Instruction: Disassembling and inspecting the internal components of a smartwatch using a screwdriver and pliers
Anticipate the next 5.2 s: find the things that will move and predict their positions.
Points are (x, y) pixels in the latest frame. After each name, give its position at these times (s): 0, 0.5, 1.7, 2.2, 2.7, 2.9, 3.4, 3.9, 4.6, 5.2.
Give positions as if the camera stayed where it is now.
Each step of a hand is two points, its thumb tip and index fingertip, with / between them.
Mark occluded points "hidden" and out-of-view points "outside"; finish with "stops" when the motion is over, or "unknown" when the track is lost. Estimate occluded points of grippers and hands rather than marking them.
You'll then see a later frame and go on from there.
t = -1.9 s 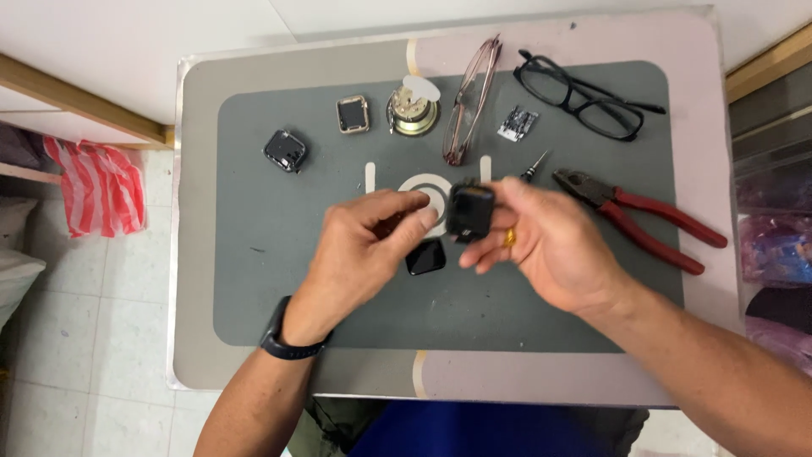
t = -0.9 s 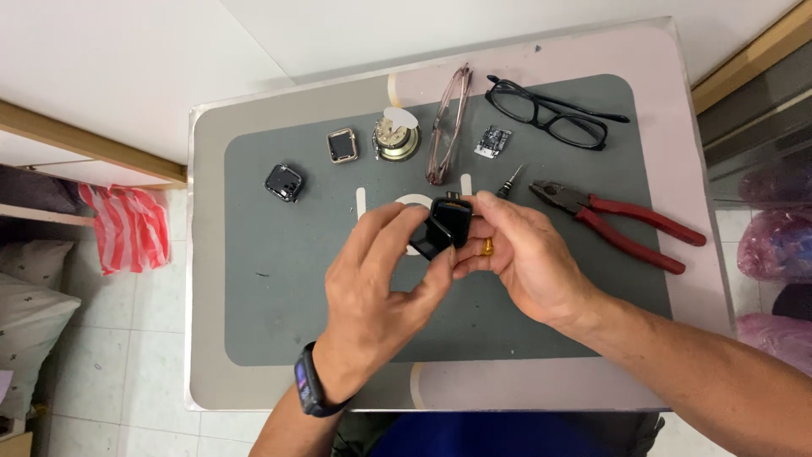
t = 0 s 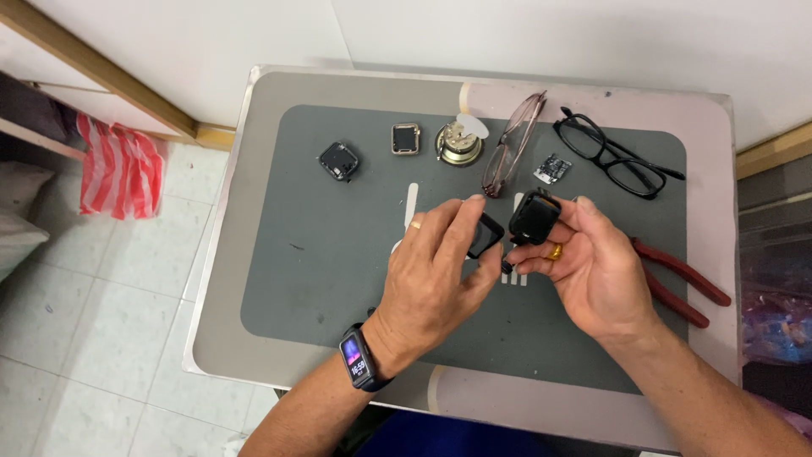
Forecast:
black smartwatch body with ribbon connectors: (534, 217) (537, 217) (528, 223) (522, 225) (508, 238) (507, 244) (509, 248) (508, 246) (507, 248) (513, 231)
black smartwatch screen cover: (485, 235) (448, 214) (469, 217) (467, 216) (502, 254) (513, 255) (512, 257) (508, 255) (509, 254) (512, 239)
left hand: (488, 237)/(477, 200) (445, 200)/(450, 185) (459, 208)/(471, 194) (459, 207)/(467, 191) (500, 243)/(504, 224) (514, 243)/(518, 228) (520, 239)/(528, 224) (508, 236)/(516, 225) (502, 262)/(509, 227) (517, 259)/(505, 215)
right hand: (580, 205)/(526, 206) (585, 202)/(531, 211) (573, 208)/(524, 212) (565, 210)/(515, 212) (541, 225)/(505, 219) (537, 227)/(497, 224) (527, 237)/(493, 230) (500, 265)/(491, 233) (501, 277)/(502, 236) (519, 244)/(506, 223)

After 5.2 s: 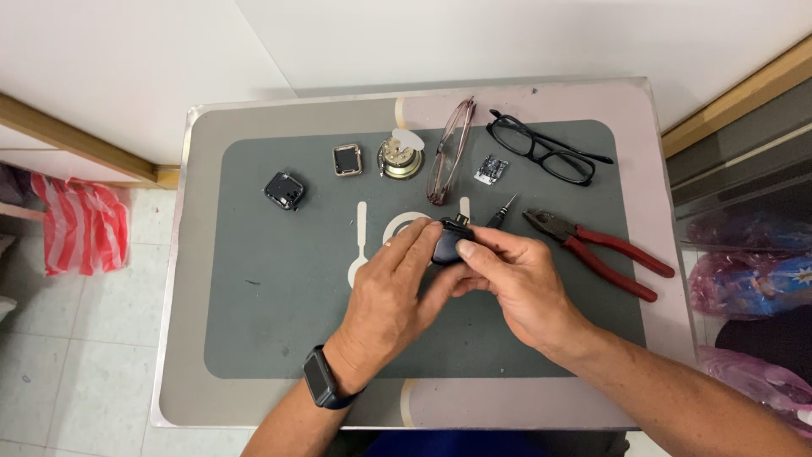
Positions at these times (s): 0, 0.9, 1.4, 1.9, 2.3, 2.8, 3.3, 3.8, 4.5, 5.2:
black smartwatch body with ribbon connectors: (453, 237) (451, 239) (455, 245) (454, 251) (432, 238) (411, 221) (392, 212) (421, 228) (413, 236) (301, 151)
black smartwatch screen cover: (449, 246) (446, 242) (451, 249) (454, 254) (433, 242) (410, 222) (388, 213) (421, 231) (413, 238) (301, 151)
left hand: (459, 265)/(438, 225) (458, 261)/(442, 226) (457, 265)/(437, 227) (445, 270)/(452, 246) (422, 248)/(437, 239) (396, 222)/(416, 212) (376, 214)/(398, 215) (416, 240)/(417, 209) (419, 248)/(409, 218) (293, 150)/(297, 141)
right hand: (461, 249)/(450, 230) (471, 235)/(453, 219) (454, 259)/(447, 233) (465, 270)/(459, 228) (513, 290)/(497, 264) unknown

